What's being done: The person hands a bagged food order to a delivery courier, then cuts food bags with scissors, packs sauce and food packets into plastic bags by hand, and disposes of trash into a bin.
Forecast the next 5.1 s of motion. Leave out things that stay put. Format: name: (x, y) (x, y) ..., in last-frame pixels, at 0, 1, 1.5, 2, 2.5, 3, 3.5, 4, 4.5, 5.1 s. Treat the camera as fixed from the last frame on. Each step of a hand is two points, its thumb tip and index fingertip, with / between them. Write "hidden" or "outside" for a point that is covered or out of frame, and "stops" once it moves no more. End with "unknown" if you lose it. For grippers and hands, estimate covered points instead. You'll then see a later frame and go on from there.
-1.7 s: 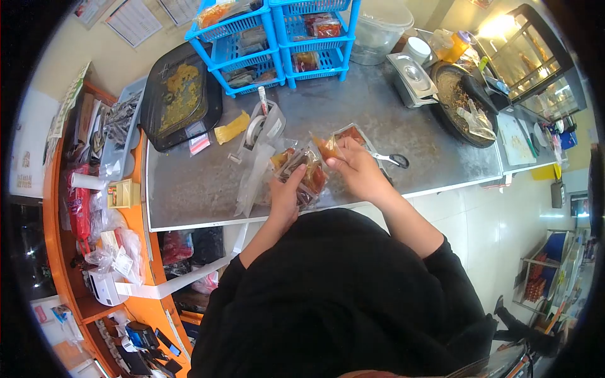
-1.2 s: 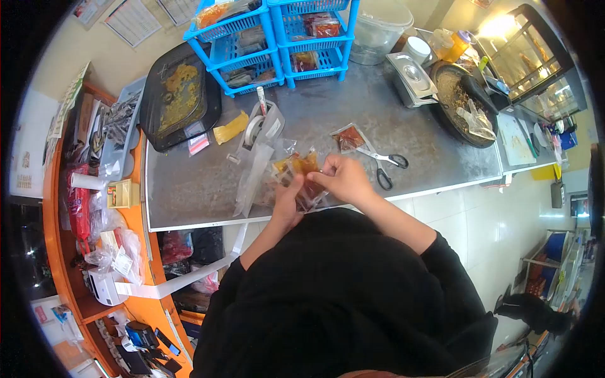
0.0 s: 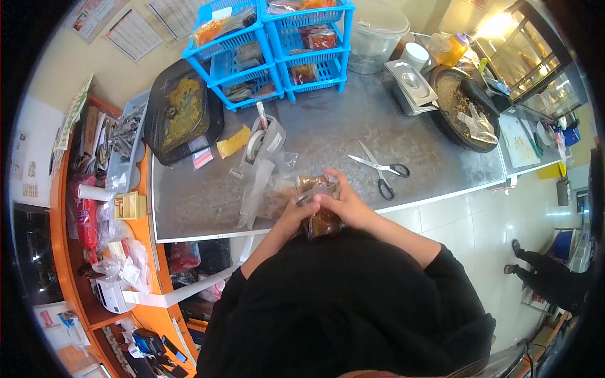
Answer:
stack of brown sauce packets: (320, 206) (369, 87) (377, 72) (357, 65) (341, 79) (325, 93) stops
large clear plastic bag: (269, 191) (269, 191) (269, 191) (269, 191) (269, 191) (269, 191) (270, 191) (287, 199) (288, 181) (296, 188)
bunch of amber sauce packets: hidden hidden hidden hidden (291, 188) (291, 188) (287, 204) (302, 212) (316, 195) (356, 154)
left hand: (316, 204)/(318, 185) (322, 79)/(307, 58) (317, 64)/(310, 60) (300, 103)/(297, 85) (247, 160)/(240, 147) (231, 177)/(222, 165) (264, 215)/(261, 220) (287, 203)/(290, 203) (268, 178)/(272, 180) (276, 195)/(268, 198)
right hand: (315, 200)/(324, 171) (372, 87)/(361, 88) (376, 73)/(374, 71) (340, 69)/(345, 63) (327, 92)/(328, 83) (338, 101)/(339, 85) (295, 178)/(288, 175) (300, 222)/(282, 191) (319, 199)/(313, 187) (369, 139)/(373, 132)

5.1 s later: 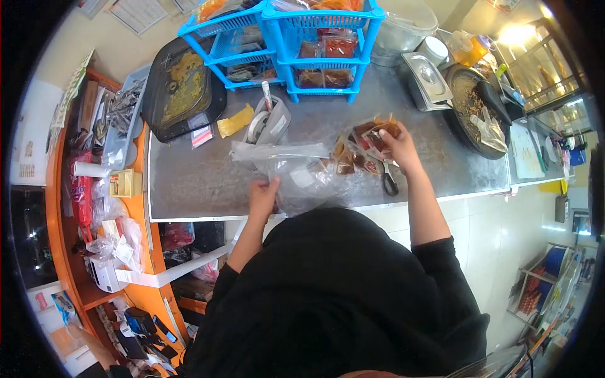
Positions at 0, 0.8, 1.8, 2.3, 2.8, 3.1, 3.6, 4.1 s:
bunch of amber sauce packets: (364, 146) (333, 172) (316, 176) (294, 183) (305, 176) (317, 176) (322, 178) (322, 178)
left hand: (276, 181)/(267, 183) (327, 175)/(334, 171) (296, 169)/(314, 165) (286, 174)/(296, 170) (294, 167)/(303, 161) (302, 168)/(315, 160) (312, 173)/(322, 165) (311, 173)/(324, 168)
right hand: (380, 132)/(384, 125) (345, 171)/(351, 176) (346, 166)/(323, 165) (335, 164)/(330, 161) (346, 157)/(351, 159) (330, 185)/(339, 182) (334, 172)/(337, 169) (328, 178)/(330, 171)

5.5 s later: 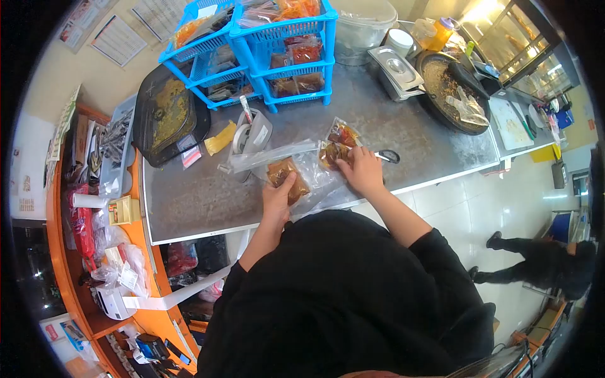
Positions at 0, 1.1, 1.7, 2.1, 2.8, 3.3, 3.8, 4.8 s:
bunch of amber sauce packets: (287, 180) (289, 188) (287, 183) (302, 173) (320, 166) (366, 82) (333, 43) hidden
left hand: (293, 174)/(287, 167) (284, 179)/(289, 175) (280, 176)/(285, 170) (288, 169)/(295, 160) (311, 155)/(310, 146) (320, 113)/(312, 86) (327, 93)/(313, 80) (300, 139)/(288, 111)
right hand: (342, 164)/(353, 155) (326, 155)/(339, 145) (341, 133)/(350, 127) (305, 172)/(318, 156) (315, 170)/(319, 145) (363, 80)/(364, 75) (321, 46)/(337, 40) (305, 46)/(304, 40)

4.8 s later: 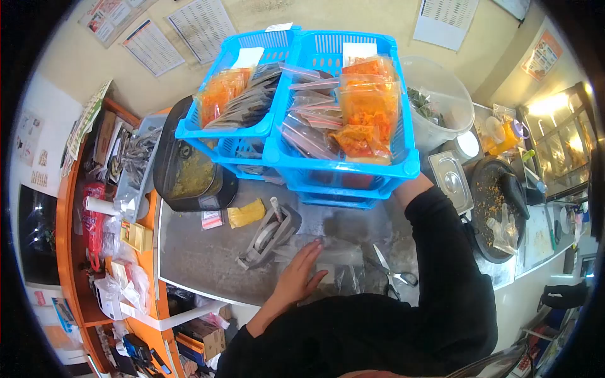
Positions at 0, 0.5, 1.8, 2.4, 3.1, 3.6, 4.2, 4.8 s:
large clear plastic bag: (333, 266) (329, 271) (376, 296) (404, 373) outside outside outside hidden
yellow wrapper: (246, 214) (246, 214) (246, 210) outside outside outside outside hidden
left hand: (325, 274)/(320, 246) (304, 287)/(289, 275) (230, 229)/(229, 226) outside outside outside outside unknown
right hand: (360, 132)/(361, 123) (397, 236)/(397, 231) (365, 336)/(365, 326) outside outside outside unknown

